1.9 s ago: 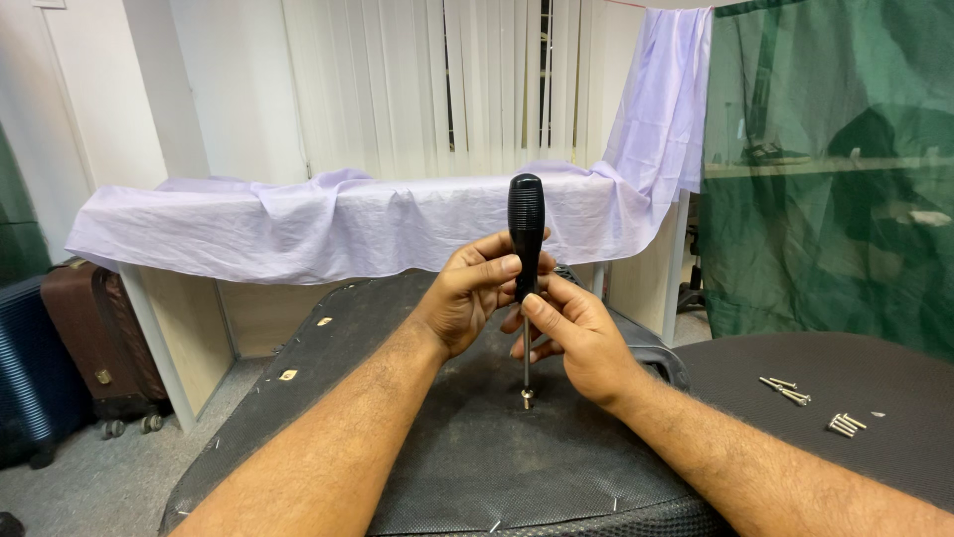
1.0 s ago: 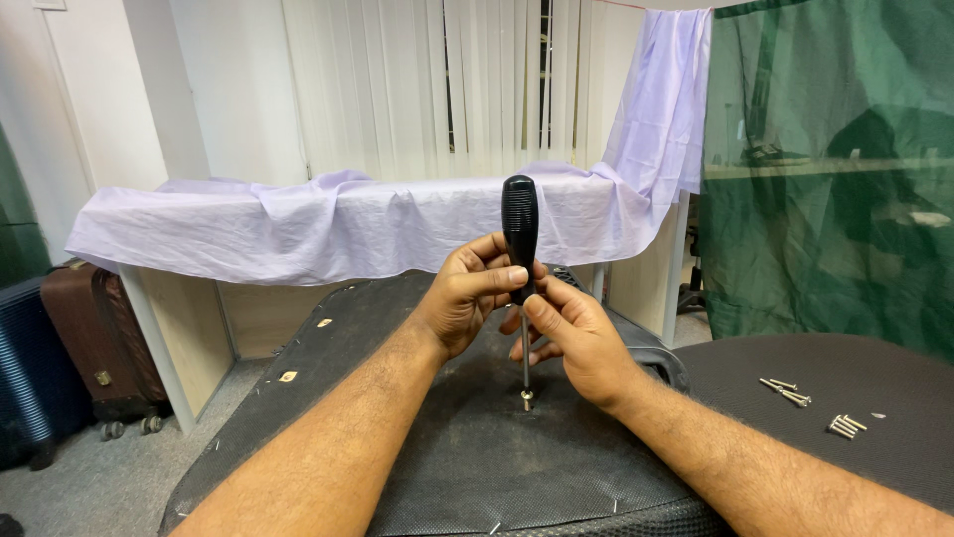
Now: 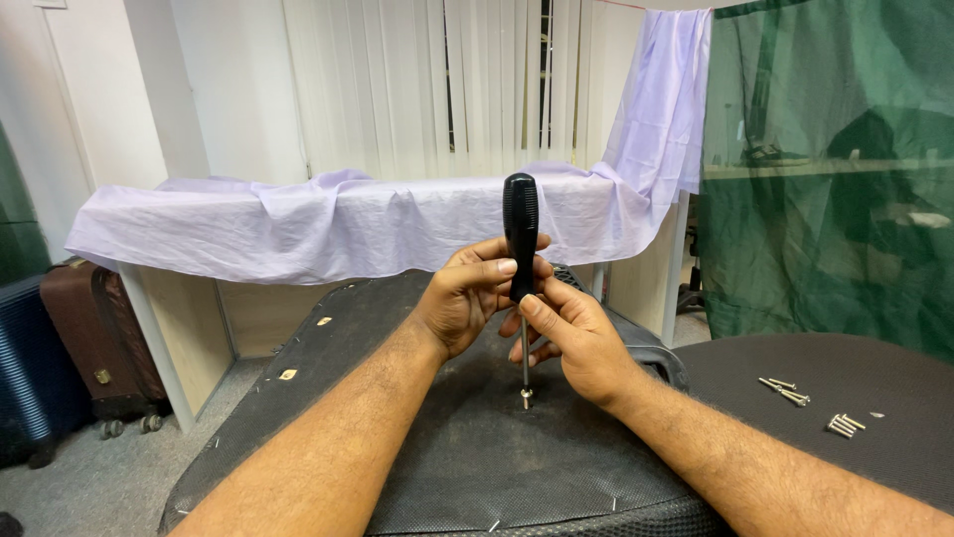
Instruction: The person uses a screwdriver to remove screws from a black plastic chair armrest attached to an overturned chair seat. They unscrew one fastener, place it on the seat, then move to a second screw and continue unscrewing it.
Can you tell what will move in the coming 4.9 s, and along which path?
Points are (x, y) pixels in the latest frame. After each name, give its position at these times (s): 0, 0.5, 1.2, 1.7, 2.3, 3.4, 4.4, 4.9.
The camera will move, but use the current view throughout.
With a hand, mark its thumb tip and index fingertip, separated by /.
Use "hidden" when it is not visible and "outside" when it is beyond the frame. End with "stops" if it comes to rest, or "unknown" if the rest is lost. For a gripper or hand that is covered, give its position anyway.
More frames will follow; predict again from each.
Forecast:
left hand: (510, 264)/(541, 244) (512, 266)/(541, 251) (514, 268)/(538, 252) (522, 275)/(536, 262) (525, 278)/(543, 268) (530, 273)/(547, 272) (521, 271)/(547, 272) (516, 269)/(548, 270)

